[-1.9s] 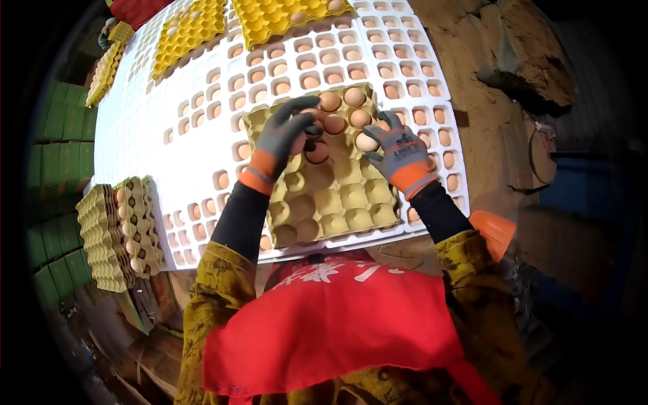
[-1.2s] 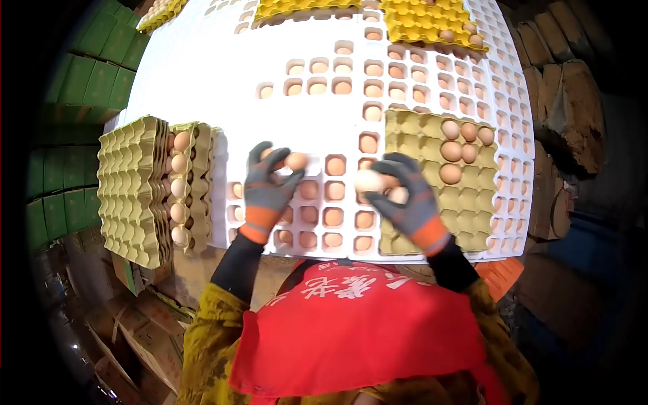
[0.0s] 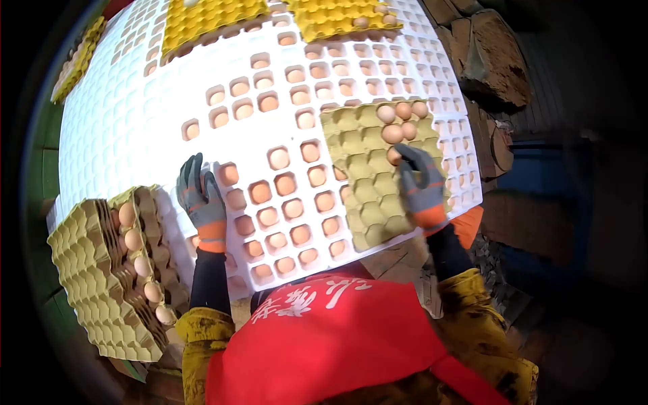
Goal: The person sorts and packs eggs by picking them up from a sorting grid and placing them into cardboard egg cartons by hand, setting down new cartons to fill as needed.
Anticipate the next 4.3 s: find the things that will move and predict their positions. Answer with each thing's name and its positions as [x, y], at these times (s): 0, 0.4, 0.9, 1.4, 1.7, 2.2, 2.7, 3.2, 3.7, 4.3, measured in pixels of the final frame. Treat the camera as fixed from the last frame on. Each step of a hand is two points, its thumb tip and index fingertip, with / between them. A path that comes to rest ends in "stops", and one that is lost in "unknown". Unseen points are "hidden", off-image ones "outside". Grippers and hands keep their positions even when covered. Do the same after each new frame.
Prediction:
olive cardboard egg tray: [383, 170] [383, 170] [383, 170] [383, 170] [383, 170] [383, 170] [383, 170] [389, 167] [235, 158] [102, 274]
handful of brown eggs: [401, 118] [403, 127] [401, 110] [395, 97] [363, 96] [214, 148] hidden hidden hidden hidden
handful of brown eggs: [396, 155] [443, 147] [471, 121] [455, 106] [427, 102] [240, 132] hidden hidden hidden hidden
left hand: [211, 175]/[205, 154] [399, 145]/[404, 125] [394, 118]/[400, 101] [400, 102]/[398, 97] [372, 111]/[357, 90] [231, 148]/[224, 129] [201, 147]/[199, 130] [308, 176]/[296, 155] [201, 313]/[134, 281] [80, 313]/[69, 293]
right hand: [400, 167]/[396, 147] [439, 155]/[434, 137] [455, 128]/[449, 108] [442, 110]/[446, 96] [416, 112]/[418, 94] [252, 134]/[245, 116] [283, 58]/[277, 45] [441, 165]/[446, 153] [367, 165]/[364, 108] [124, 327]/[111, 283]

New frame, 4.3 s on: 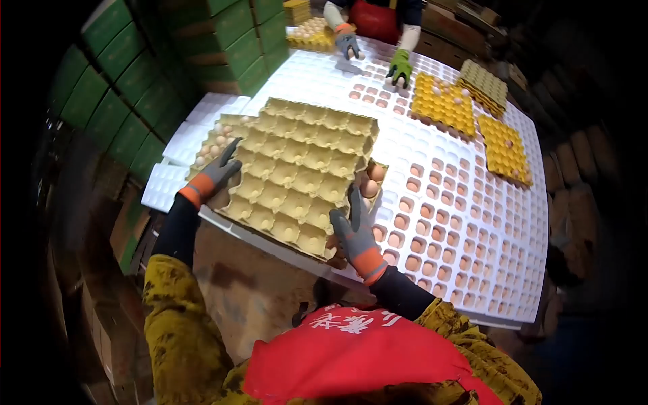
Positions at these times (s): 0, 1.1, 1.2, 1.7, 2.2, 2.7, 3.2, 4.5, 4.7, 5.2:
olive cardboard egg tray: [294, 177] [510, 259] [509, 260] [519, 259] stops
stack of empty cardboard egg trays: [302, 174] [507, 263] [505, 264] [514, 262] stops
pale egg: hidden [347, 245] [347, 245] [347, 245] [343, 246] [507, 184] hidden hidden hidden hidden
handful of brown eggs: hidden hidden hidden [321, 233] [313, 228] [319, 219] [309, 185] [342, 179] [362, 145] [424, 131]
handful of brown eggs: hidden hidden hidden hidden hidden hidden hidden [373, 188] [376, 185] [445, 139]
left hand: [237, 165]/[237, 145] [470, 275]/[471, 259] [461, 276]/[462, 259] [302, 235]/[308, 214] [316, 253]/[328, 232] [313, 230]/[311, 206] [303, 179]/[305, 178] [337, 195]/[349, 175] [364, 154]/[369, 138] [426, 136]/[424, 128]
right hand: [333, 214]/[354, 186] [532, 295]/[536, 282] [530, 292]/[534, 279] [417, 261]/[414, 248] [340, 253]/[351, 235] [505, 178]/[510, 180] [479, 160]/[478, 155] [369, 198]/[381, 180] [376, 192]/[385, 177] [445, 140]/[451, 136]

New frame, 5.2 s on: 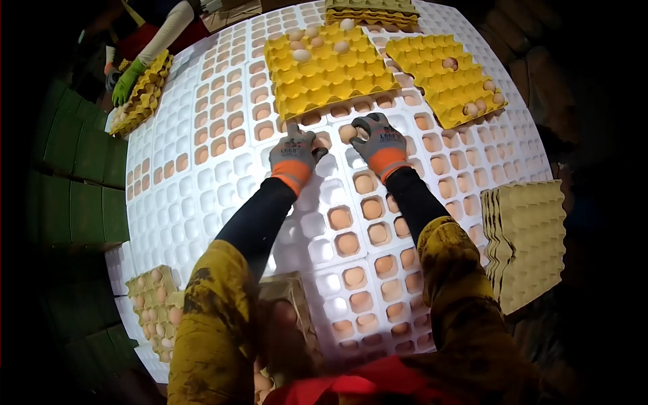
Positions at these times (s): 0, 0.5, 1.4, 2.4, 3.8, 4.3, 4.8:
handful of brown eggs: hidden hidden [205, 373] [224, 355] hidden hidden hidden
handful of brown eggs: hidden hidden [253, 340] [333, 270] hidden hidden hidden
handful of brown eggs: hidden hidden hidden hidden hidden [241, 401] [230, 386]
handful of brown eggs: hidden hidden hidden hidden hidden [260, 404] [256, 389]
left hand: [321, 149]/[311, 137] [273, 157]/[276, 141] [220, 376]/[214, 362] [246, 378]/[242, 364] [197, 226]/[193, 200] outside/[244, 399] [243, 391]/[237, 385]
right hand: [354, 136]/[360, 120] [385, 121]/[381, 105] [253, 349]/[247, 327] [326, 285]/[333, 259] [356, 243]/[349, 217] outside/[258, 401] [262, 397]/[256, 385]

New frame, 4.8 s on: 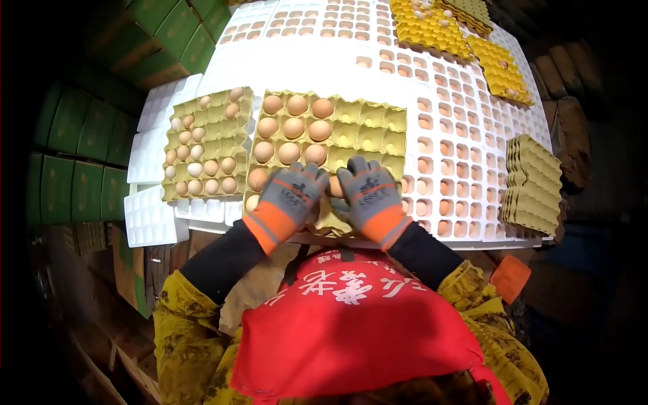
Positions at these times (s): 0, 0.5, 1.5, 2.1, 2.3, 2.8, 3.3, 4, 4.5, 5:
handful of brown eggs: [302, 182] [298, 142] [356, 74] [326, 68] hidden hidden hidden hidden hidden hidden
handful of brown eggs: [340, 185] [323, 116] [410, 79] hidden hidden hidden hidden hidden hidden hidden
handful of brown eggs: hidden hidden hidden hidden [283, 182] [270, 203] [274, 178] [295, 95] [300, 42] [288, 48]
handful of brown eggs: hidden hidden [323, 107] [323, 107] [323, 107] [338, 108] [315, 124] [367, 49] [340, 42] [344, 43]
left hand: [312, 196]/[318, 177] [303, 162]/[312, 135] [351, 79]/[356, 72] [325, 72]/[327, 59] [301, 67]/[304, 55] [278, 218]/[285, 197] [277, 193]/[286, 174] [288, 103]/[297, 84] [307, 47]/[298, 38] [280, 45]/[284, 36]
right hand: [339, 200]/[345, 178] [333, 129]/[320, 121] [409, 78]/[407, 69] [422, 86]/[421, 69] [388, 98]/[382, 78] [323, 100]/[312, 96] [303, 140]/[286, 115] [362, 49]/[370, 51] [335, 41]/[337, 39] [358, 45]/[358, 35]

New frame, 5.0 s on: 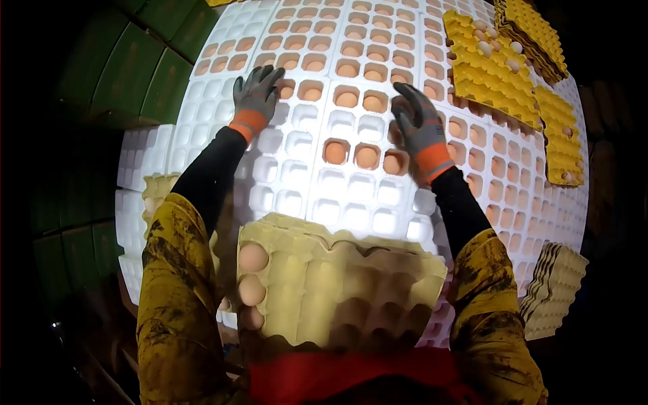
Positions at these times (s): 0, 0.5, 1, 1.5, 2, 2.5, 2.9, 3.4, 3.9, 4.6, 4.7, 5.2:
olive cardboard egg tray: [334, 289] [334, 289] [334, 289] [334, 289] [334, 289] [334, 289] [334, 289] [334, 305] [574, 295] [558, 293] stops
handful of brown eggs: hidden [245, 366] [247, 365] [230, 364] [224, 343] [276, 99] [291, 118] hidden hidden hidden hidden hidden
handful of brown eggs: hidden [245, 304] [240, 301] [233, 306] [411, 149] [354, 124] [369, 132] hidden hidden hidden hidden hidden
handful of brown eggs: hidden hidden hidden hidden hidden hidden hidden hidden hidden [326, 401] [327, 397] [308, 385]
handful of brown eggs: hidden hidden hidden hidden hidden hidden hidden hidden hidden [375, 388] [375, 388] [412, 391]
left hand: [274, 86]/[279, 70] [198, 297]/[197, 280] [259, 374]/[241, 361] [241, 367]/[227, 354] [232, 350]/[226, 321] [289, 96]/[287, 83] [255, 122]/[254, 102] [243, 355]/[230, 324] [301, 401]/[305, 376] [320, 402]/[320, 396] [336, 401]/[346, 398] [319, 390]/[325, 375]
right hand: [396, 110]/[397, 88] [262, 275]/[230, 276] [256, 309]/[232, 301] [248, 328]/[242, 322] [398, 165]/[407, 140] [354, 106]/[344, 98] [387, 205]/[378, 180] [408, 359]/[419, 334] [555, 350]/[562, 348] [484, 358]/[497, 347] [416, 392]/[424, 387] [408, 393]/[411, 376]

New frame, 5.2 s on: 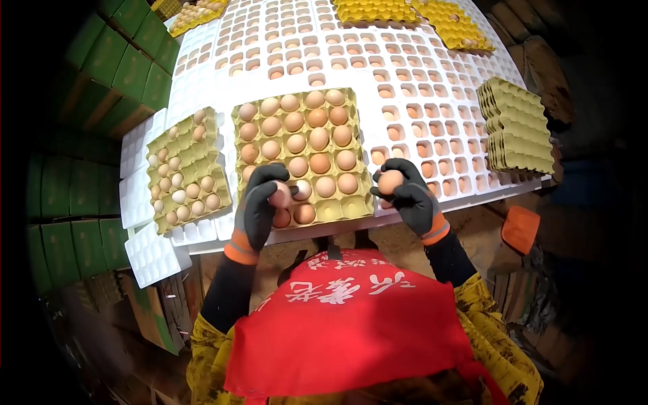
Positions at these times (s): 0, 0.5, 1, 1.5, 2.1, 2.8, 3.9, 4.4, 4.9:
handful of brown eggs: [280, 193] [276, 166] [308, 142] [293, 80] [253, 86] hidden hidden hidden hidden
handful of brown eggs: [390, 182] [388, 167] [351, 149] [358, 67] hidden hidden hidden hidden hidden
handful of brown eggs: hidden hidden hidden hidden hidden [295, 118] [315, 93] [319, 69] [331, 83]
handful of brown eggs: hidden hidden hidden hidden [340, 136] [376, 130] [361, 88] [377, 120] [381, 110]
left hand: [290, 190]/[292, 174] [286, 160]/[297, 144] [310, 154]/[306, 132] [292, 84]/[291, 73] [256, 88]/[258, 76] [300, 126]/[298, 107] [314, 101]/[313, 83] [322, 76]/[324, 63] [333, 86]/[336, 82]
right hand: [389, 189]/[381, 171] [382, 170]/[378, 147] [351, 158]/[352, 137] [350, 71]/[348, 65] [380, 90]/[376, 77] [367, 111]/[359, 108] [357, 91]/[360, 77] [372, 111]/[367, 102] [385, 101]/[381, 93]

